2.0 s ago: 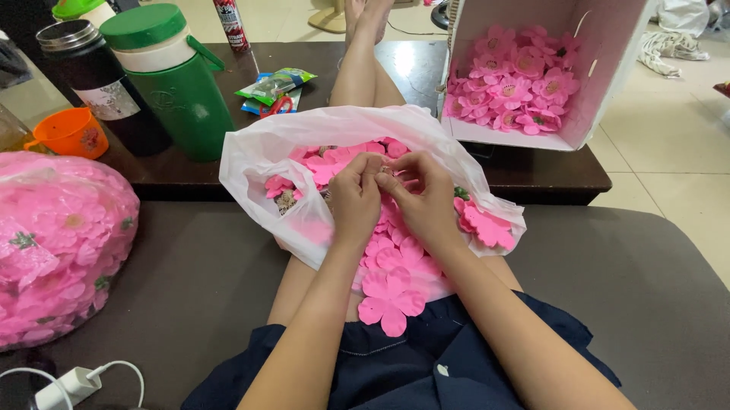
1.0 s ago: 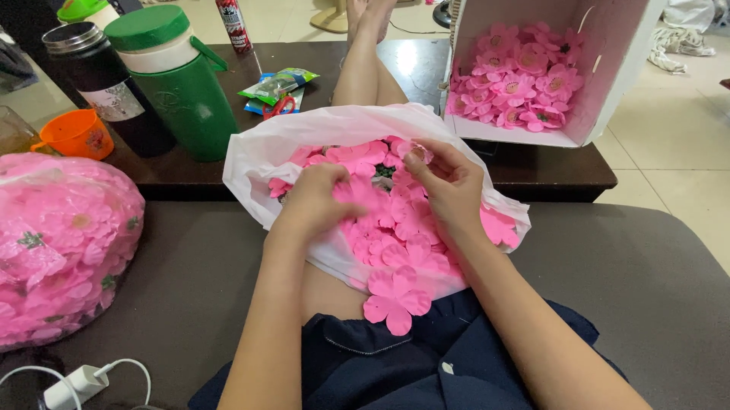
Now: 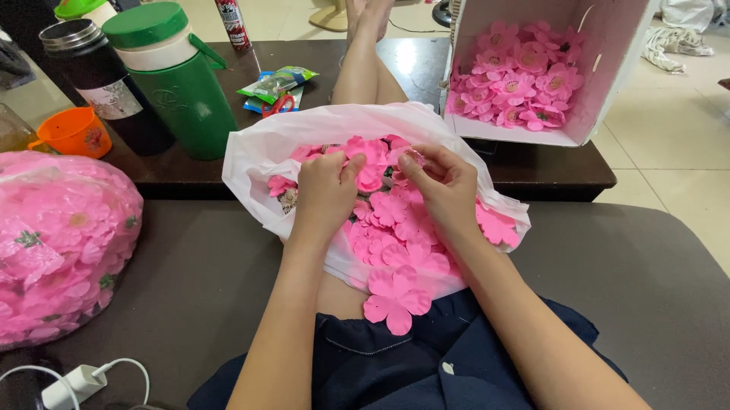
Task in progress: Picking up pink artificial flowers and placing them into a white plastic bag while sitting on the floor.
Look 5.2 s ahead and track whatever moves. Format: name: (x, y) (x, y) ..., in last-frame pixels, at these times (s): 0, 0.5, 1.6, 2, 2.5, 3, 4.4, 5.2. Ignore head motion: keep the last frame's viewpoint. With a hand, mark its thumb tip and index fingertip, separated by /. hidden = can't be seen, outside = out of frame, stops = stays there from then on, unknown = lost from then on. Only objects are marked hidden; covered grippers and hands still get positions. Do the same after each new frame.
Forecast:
pink artificial flower with stamen center: (412, 156) (417, 152) (414, 148) (426, 135) (424, 143) (458, 139) (461, 124) (390, 172)
pink fabric petal layer: (365, 162) (368, 154) (383, 162) (388, 161) (393, 185) (421, 169) (390, 162) (387, 152)
left hand: (364, 152)/(341, 185) (357, 151)/(375, 140) (372, 145)/(389, 149) (381, 141)/(397, 142) (400, 166)/(397, 169) (361, 173)/(355, 158) (383, 164)/(379, 161) (378, 153)/(378, 157)
right hand: (398, 157)/(405, 145) (404, 153)/(412, 141) (401, 164)/(414, 142) (400, 155)/(430, 125) (404, 160)/(431, 130) (444, 151)/(470, 126) (454, 124)/(464, 118) (374, 180)/(388, 162)

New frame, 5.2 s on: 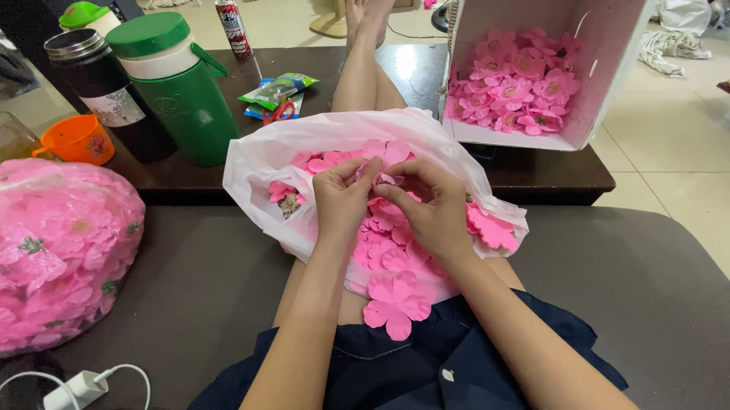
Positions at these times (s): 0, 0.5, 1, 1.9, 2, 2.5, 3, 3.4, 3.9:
pink artificial flower with stamen center: (387, 179) (394, 174) (404, 170) (415, 172) (415, 172) (415, 171) (425, 156) (438, 153) (436, 154)
pink fabric petal layer: hidden hidden hidden hidden hidden (334, 163) (381, 182) (389, 184) (389, 187)
left hand: (375, 159)/(375, 164) (385, 162)/(384, 158) (367, 143)/(392, 149) (355, 190)/(334, 171) (362, 199)/(335, 183) (322, 165)/(330, 177) (388, 178)/(358, 206) (376, 169)/(378, 189) (370, 174)/(370, 178)
right hand: (371, 187)/(384, 169) (385, 177)/(396, 165) (387, 172)/(407, 149) (410, 172)/(416, 159) (411, 169)/(416, 158) (414, 169)/(417, 160) (399, 172)/(424, 146) (406, 170)/(439, 143) (402, 171)/(435, 142)

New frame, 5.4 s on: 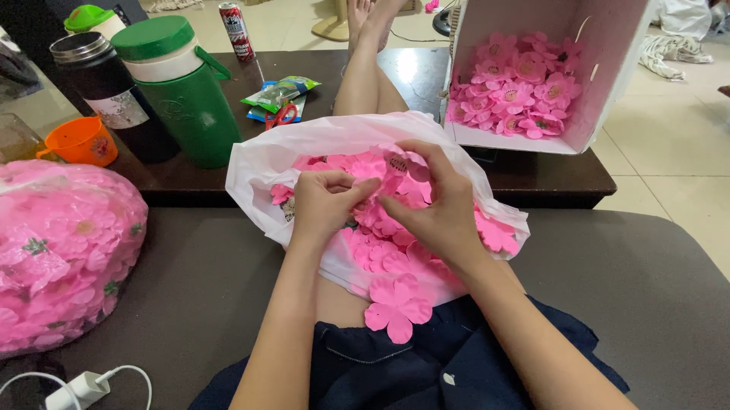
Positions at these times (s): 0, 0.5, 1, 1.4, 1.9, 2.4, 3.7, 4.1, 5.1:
pink artificial flower with stamen center: (401, 165) (400, 165) (400, 161) (399, 167) (389, 171) (387, 172) (419, 154) (426, 165) (435, 169)
pink fabric petal layer: (378, 204) (379, 207) (377, 204) (381, 208) (378, 216) (376, 215) (379, 185) (386, 194) (397, 188)
left hand: (371, 182)/(363, 188) (374, 174)/(369, 192) (373, 178)/(372, 185) (379, 187)/(370, 180) (372, 202)/(372, 178) (377, 196)/(365, 173) (359, 149)/(357, 156) (383, 174)/(376, 165) (371, 190)/(408, 173)
right hand: (376, 194)/(395, 143) (376, 196)/(393, 143) (382, 194)/(398, 140) (387, 194)/(394, 148) (385, 199)/(381, 152) (374, 204)/(378, 153) (379, 184)/(413, 146) (389, 189)/(420, 152) (405, 184)/(426, 167)

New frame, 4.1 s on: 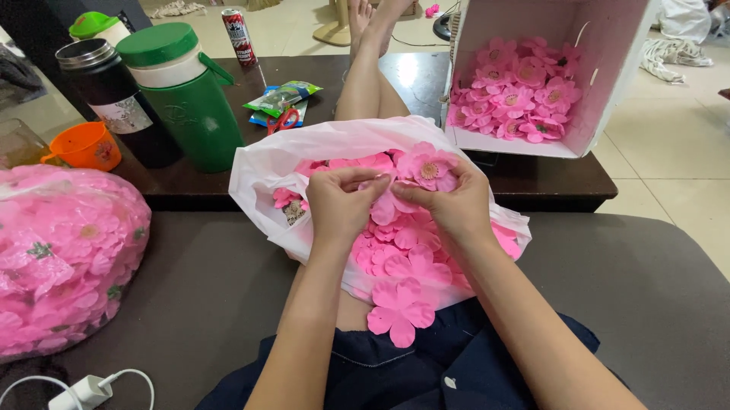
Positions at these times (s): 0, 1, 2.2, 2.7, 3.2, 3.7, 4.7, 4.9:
pink artificial flower with stamen center: (428, 170) (436, 174) (390, 185) (393, 187) (395, 181) (397, 189) stops
pink fabric petal layer: (388, 198) (398, 193) (381, 168) hidden hidden hidden hidden hidden
left hand: (384, 178)/(378, 170) (373, 194)/(410, 177) (363, 183)/(374, 166) (376, 180)/(379, 170) (379, 183)/(382, 171) (381, 175)/(382, 191) (369, 174)/(360, 155) (367, 172)/(356, 155)
right hand: (391, 193)/(422, 157) (407, 189)/(427, 171) (378, 202)/(392, 180) (383, 191)/(395, 177) (383, 186)/(397, 173) (380, 197)/(400, 160) (387, 196)/(407, 160) (382, 200)/(403, 162)

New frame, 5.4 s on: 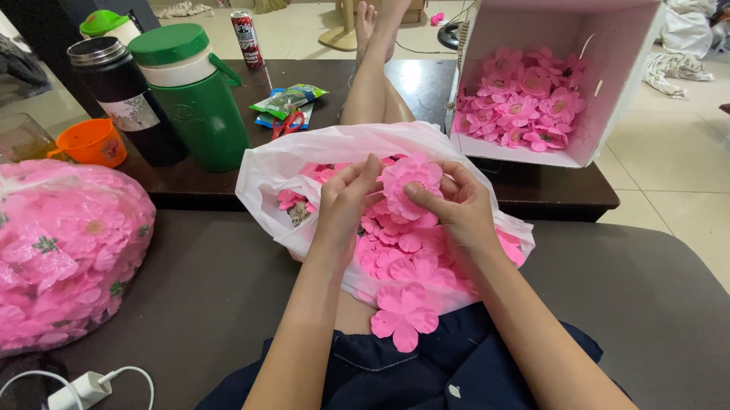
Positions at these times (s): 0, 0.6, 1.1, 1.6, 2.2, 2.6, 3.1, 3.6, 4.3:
pink artificial flower with stamen center: (411, 187) (394, 212) (394, 209) (425, 173) (407, 180) (379, 196) stops
left hand: (377, 156)/(384, 166) (387, 180)/(389, 186) (373, 160)/(372, 156) (405, 186)/(394, 186) (389, 181)/(381, 174) (372, 207)/(371, 193) stops
right hand: (404, 190)/(423, 164) (387, 231)/(401, 181) (392, 228)/(405, 181) (408, 181)/(445, 155) (386, 195)/(420, 157) (472, 216)/(459, 212) (413, 182)/(403, 182) (388, 187)/(394, 187) (396, 174)/(389, 180)

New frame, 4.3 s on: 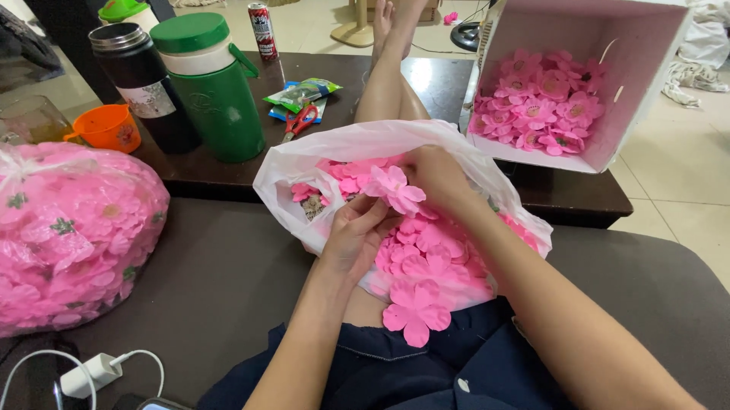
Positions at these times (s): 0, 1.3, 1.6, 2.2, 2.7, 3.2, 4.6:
pink artificial flower with stamen center: (395, 189) (431, 191) (429, 191) (413, 184) (417, 192) (420, 197) (408, 190)
left hand: (386, 200)/(387, 188) (432, 196)/(419, 187) (432, 196)/(419, 191) (412, 191)/(403, 188) (412, 199)/(405, 194) (416, 201)/(412, 217) (390, 210)/(406, 213)
right hand: (410, 172)/(403, 177) (452, 161)/(432, 175) (446, 161)/(432, 178) (426, 189)/(416, 172) (429, 190)/(426, 184) (421, 196)/(421, 192) (402, 192)/(402, 190)

